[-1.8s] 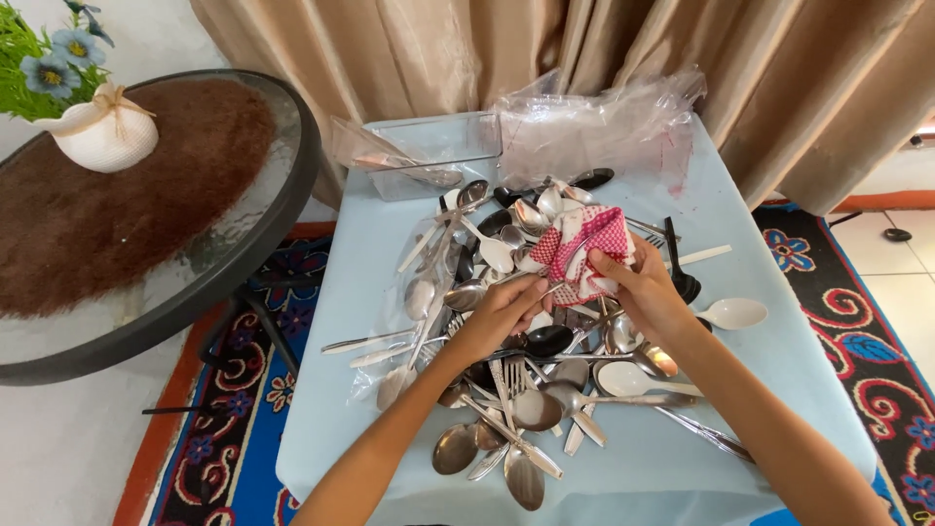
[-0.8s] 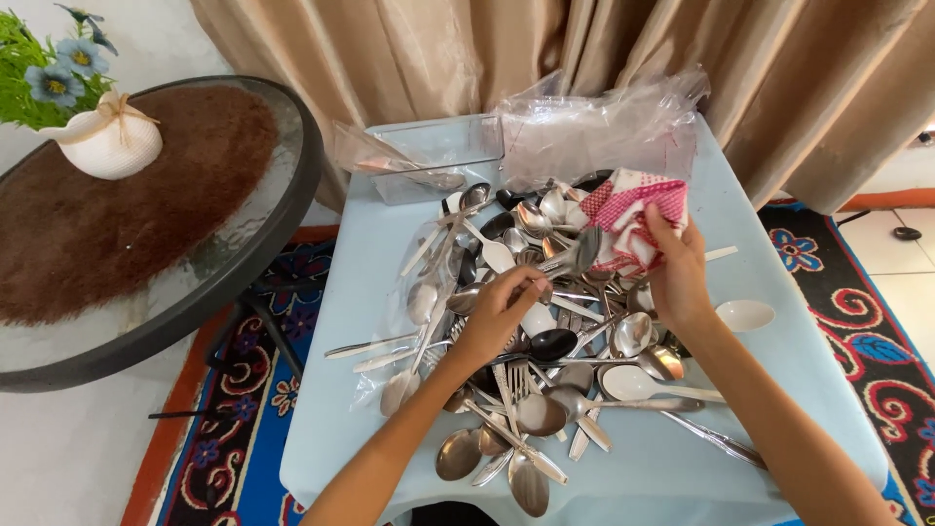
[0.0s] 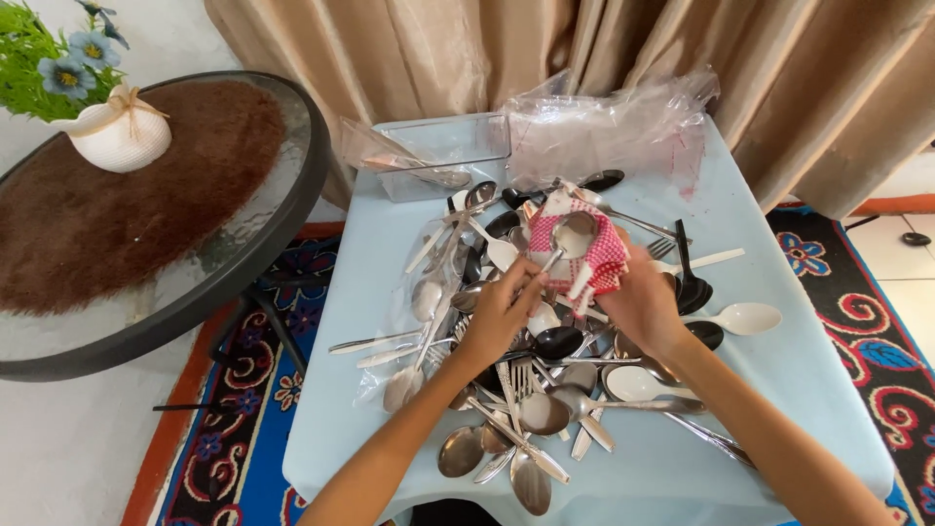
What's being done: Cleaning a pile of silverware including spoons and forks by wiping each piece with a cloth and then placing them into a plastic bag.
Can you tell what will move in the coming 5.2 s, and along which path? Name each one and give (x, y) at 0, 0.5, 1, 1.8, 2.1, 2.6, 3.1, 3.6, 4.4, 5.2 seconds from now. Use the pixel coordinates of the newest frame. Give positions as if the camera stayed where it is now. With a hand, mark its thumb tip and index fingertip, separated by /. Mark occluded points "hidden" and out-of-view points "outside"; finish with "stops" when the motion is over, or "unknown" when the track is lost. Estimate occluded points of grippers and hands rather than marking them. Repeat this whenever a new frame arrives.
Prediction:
red and white checkered cloth: (584, 256) (581, 261) (589, 267) (598, 249) (596, 253) (584, 264) (594, 258) (672, 215) (678, 221) (592, 266)
metal spoon: (557, 254) (550, 286) (556, 288) (551, 287) (636, 217) (644, 218) (656, 238) (601, 250) (585, 247) (535, 266)
left hand: (541, 279)/(545, 287) (557, 301)/(556, 299) (556, 304)/(552, 301) (555, 300)/(546, 295) (519, 277)/(540, 269) (551, 287)/(556, 270) (558, 290)/(553, 277) (549, 289)/(548, 275) (529, 275)/(531, 266) (534, 268)/(547, 249)
right hand: (628, 236)/(584, 224) (575, 280)/(576, 255) (578, 272)/(588, 266) (586, 272)/(578, 262) (577, 265)/(601, 245) (579, 260)/(576, 246) (585, 271)/(602, 249) (673, 210)/(686, 192) (677, 216)/(700, 208) (598, 248)/(597, 246)

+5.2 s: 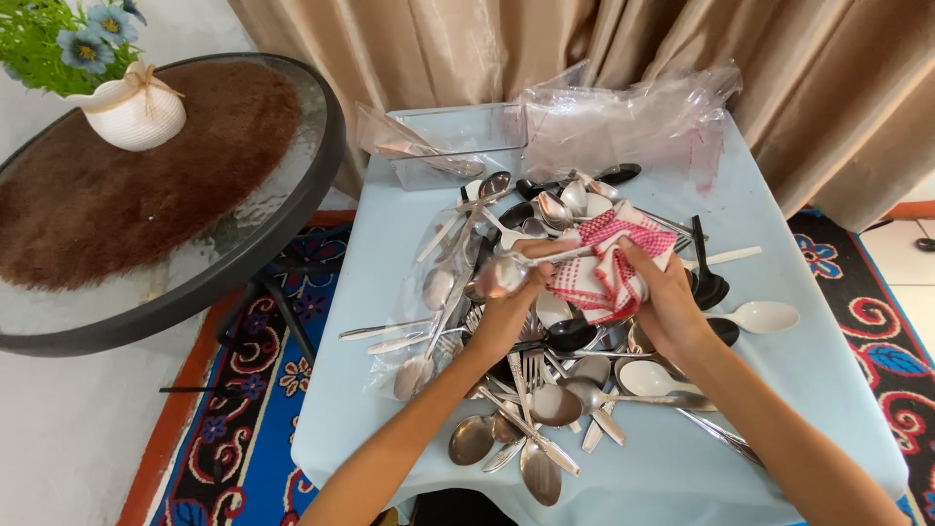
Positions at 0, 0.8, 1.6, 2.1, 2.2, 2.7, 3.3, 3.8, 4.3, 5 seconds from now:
red and white checkered cloth: (611, 260) (625, 235) (621, 259) (634, 230) (632, 234) (637, 241) (654, 235) (646, 238) (640, 253) (643, 250)
metal spoon: (552, 259) (575, 262) (579, 277) (588, 247) (587, 251) (589, 264) (597, 264) hidden hidden hidden
left hand: (553, 260)/(565, 241) (568, 289)/(567, 302) (564, 283)/(548, 283) (581, 256)/(562, 255) (571, 259)/(561, 260) (572, 271)/(571, 273) (577, 276)/(577, 277) (584, 279)/(582, 282) (581, 289)/(581, 289) (578, 284)/(579, 286)
right hand: (618, 241)/(616, 240) (660, 234)/(592, 218) (600, 267)/(607, 248) (627, 245)/(630, 220) (639, 250)/(633, 227) (636, 244)/(635, 245) (652, 237)/(657, 234) (643, 262)/(639, 268) (623, 280)/(618, 287) (612, 276)/(622, 276)

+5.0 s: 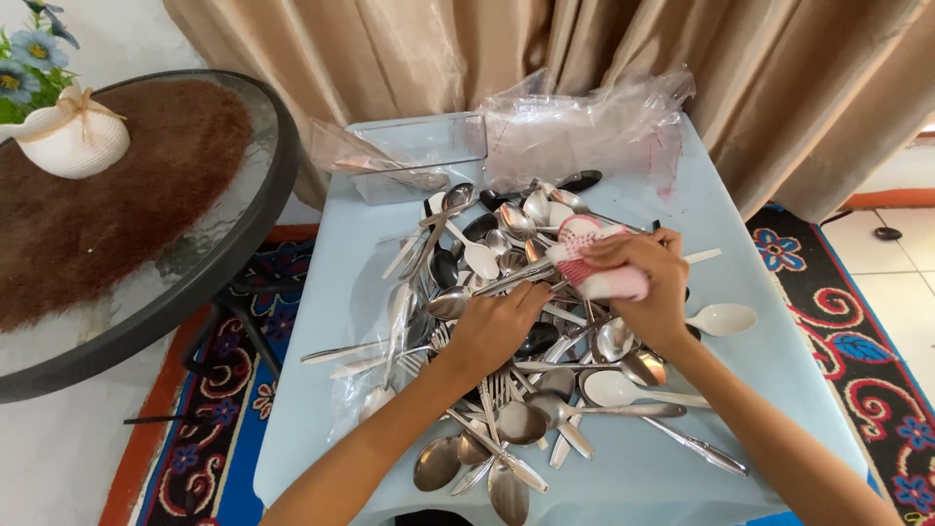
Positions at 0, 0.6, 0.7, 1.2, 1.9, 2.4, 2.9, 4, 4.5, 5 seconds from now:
red and white checkered cloth: (596, 260) (619, 254) (616, 250) (602, 258) (586, 257) (612, 251) (615, 256) (593, 263) (581, 271) (558, 297)
metal spoon: hidden (561, 286) (563, 287) hidden hidden (565, 292) (557, 283) (573, 289) (572, 289) (585, 267)
left hand: (537, 295)/(539, 297) (547, 298)/(551, 295) (545, 301)/(555, 294) (544, 299)/(552, 295) (547, 299)/(545, 302) (553, 307)/(567, 317) (537, 299)/(541, 299) (561, 301)/(559, 334) (569, 321)/(514, 268) (556, 297)/(536, 283)
right hand: (566, 288)/(577, 287) (607, 274)/(630, 253) (598, 267)/(614, 229) (584, 278)/(599, 256) (570, 274)/(574, 271) (587, 267)/(608, 237) (621, 257)/(626, 243) (584, 261)/(590, 242) (574, 263)/(580, 246) (589, 271)/(570, 240)

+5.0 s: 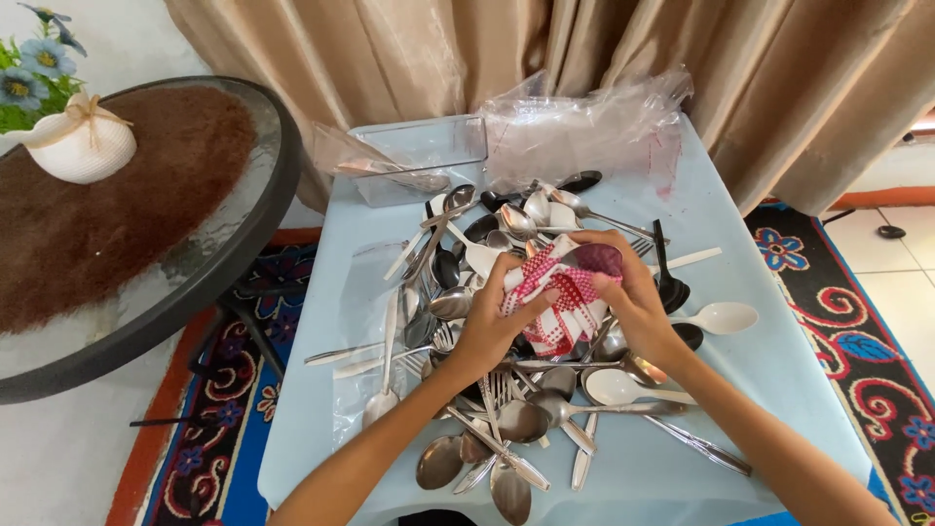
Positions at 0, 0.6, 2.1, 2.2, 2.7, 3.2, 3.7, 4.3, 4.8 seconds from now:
red and white checkered cloth: (558, 297) (564, 292) (554, 280) (560, 280) (542, 272) (532, 286) (500, 248) (524, 289) (532, 297)
metal spoon: (584, 266) (607, 248) (584, 257) (582, 260) (566, 287) (565, 289) (576, 266) (576, 271) (581, 274)
left hand: (556, 297)/(536, 283) (557, 304)/(536, 296) (552, 302)/(556, 274) (556, 304)/(559, 277) (536, 282)/(539, 258) (528, 291)/(528, 260) (495, 259)/(485, 234) (521, 280)/(523, 249) (533, 286)/(538, 253)
right hand: (589, 270)/(570, 240) (644, 220)/(609, 249) (591, 275)/(573, 269) (583, 282)/(563, 269) (558, 316)/(561, 323) (568, 309)/(552, 315) (578, 292)/(574, 300) (575, 271)/(586, 274) (574, 273)/(584, 273)

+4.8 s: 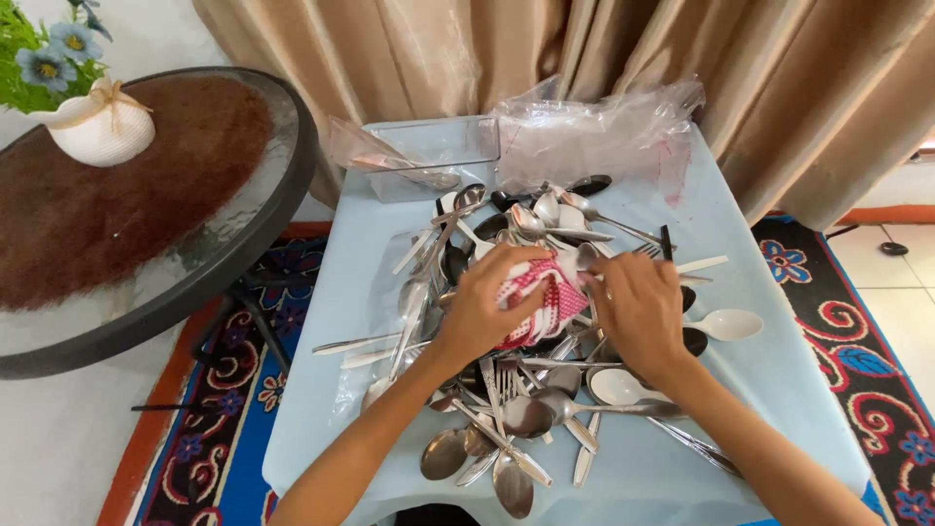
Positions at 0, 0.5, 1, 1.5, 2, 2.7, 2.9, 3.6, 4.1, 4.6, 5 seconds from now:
red and white checkered cloth: (541, 297) (528, 266) (531, 265) (519, 263) (530, 318) stops
metal spoon: (590, 275) (625, 238) (569, 279) (577, 261) (602, 250) (589, 261) (590, 258) (649, 111) (609, 140) (636, 142) (693, 175)
clear plastic bag with a spoon inside: (383, 330) (383, 330) (383, 330) (383, 330) (383, 330) (399, 308) (412, 285) (501, 286) (518, 305) stops
left hand: (543, 284)/(549, 252) (530, 281)/(520, 241) (528, 267)/(534, 247) (518, 263)/(520, 251) (476, 230)/(442, 211) (431, 250)/(407, 243) (431, 224)/(407, 208) (554, 251)/(531, 230) (573, 246)/(564, 243) (574, 233)/(572, 224) (583, 241)/(578, 231)
right hand: (583, 274)/(593, 274) (625, 249)/(613, 275) (576, 294)/(574, 308) (584, 289)/(578, 297) (609, 264)/(607, 271) (594, 280)/(595, 280) (593, 279)/(593, 279) (592, 200)/(644, 166) (585, 216)/(639, 184) (639, 158)/(645, 171) (708, 177)/(712, 174)

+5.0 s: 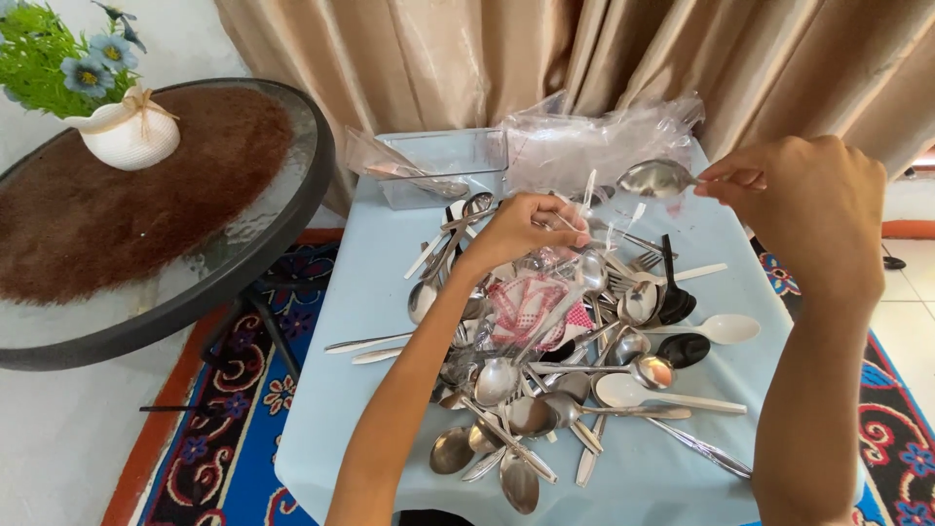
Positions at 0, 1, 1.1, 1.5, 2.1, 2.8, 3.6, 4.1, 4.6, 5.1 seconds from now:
metal spoon: (692, 181) (623, 200) (622, 196) (565, 234) (502, 304) (532, 262) (529, 239) stops
clear plastic bag with a spoon inside: (533, 292) (536, 289) (535, 288) (537, 294) (528, 247) (558, 205) (560, 182) (555, 213) stops
left hand: (589, 242)/(584, 233) (586, 231)/(586, 222) (582, 224)/(580, 222) (585, 247)/(597, 238) (535, 188)/(544, 172) (534, 192)/(532, 182) (534, 158)/(530, 147) (536, 154)/(529, 149) (536, 161)/(528, 154) (536, 167)/(523, 146)
right hand: (707, 183)/(710, 180) (637, 191)/(669, 166) (645, 191)/(668, 171) (588, 199)/(591, 161) (558, 256)/(555, 246) (592, 182)/(593, 186) (590, 160)/(600, 144) (593, 180)/(600, 158) (588, 178)/(597, 158) (594, 188)/(595, 166)

